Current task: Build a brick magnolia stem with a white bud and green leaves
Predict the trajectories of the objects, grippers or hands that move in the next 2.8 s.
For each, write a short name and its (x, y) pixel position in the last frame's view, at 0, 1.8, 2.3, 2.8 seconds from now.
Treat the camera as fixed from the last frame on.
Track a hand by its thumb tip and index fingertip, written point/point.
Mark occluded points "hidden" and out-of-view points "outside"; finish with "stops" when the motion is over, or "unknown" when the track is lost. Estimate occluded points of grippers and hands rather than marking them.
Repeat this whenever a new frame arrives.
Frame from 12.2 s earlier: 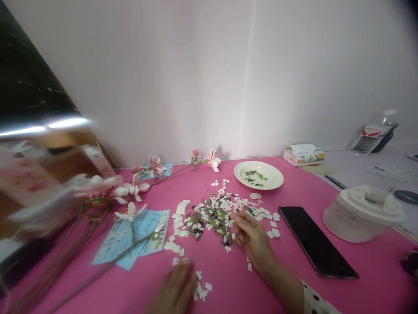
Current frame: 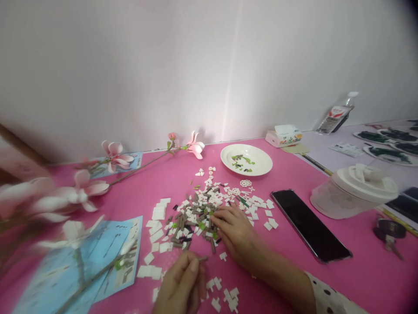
small black brick connector: hidden (213, 242) (211, 263) (212, 268)
right hand: (221, 226)/(209, 220) (224, 242)/(218, 248) (224, 263)/(218, 268) (226, 266)/(218, 272)

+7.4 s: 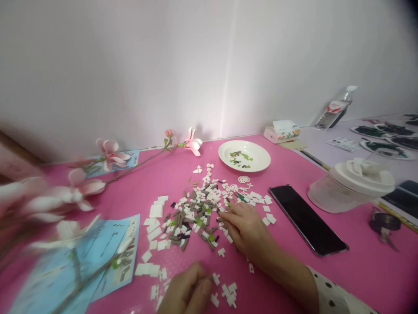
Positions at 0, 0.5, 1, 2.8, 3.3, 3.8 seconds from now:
small black brick connector: hidden hidden hidden hidden (218, 244) (214, 262)
right hand: (226, 218)/(219, 218) (221, 217)/(212, 217) (209, 236)/(196, 227) (219, 240)/(224, 244) (217, 247)/(222, 249) (213, 264)/(209, 263)

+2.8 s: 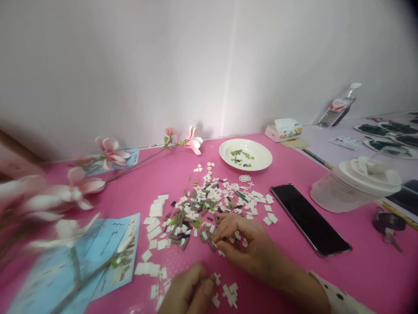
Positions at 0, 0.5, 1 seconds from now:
small black brick connector: hidden (219, 244) (215, 262)
right hand: (220, 241)/(225, 244) (218, 247)/(223, 249) (214, 264)/(210, 264)

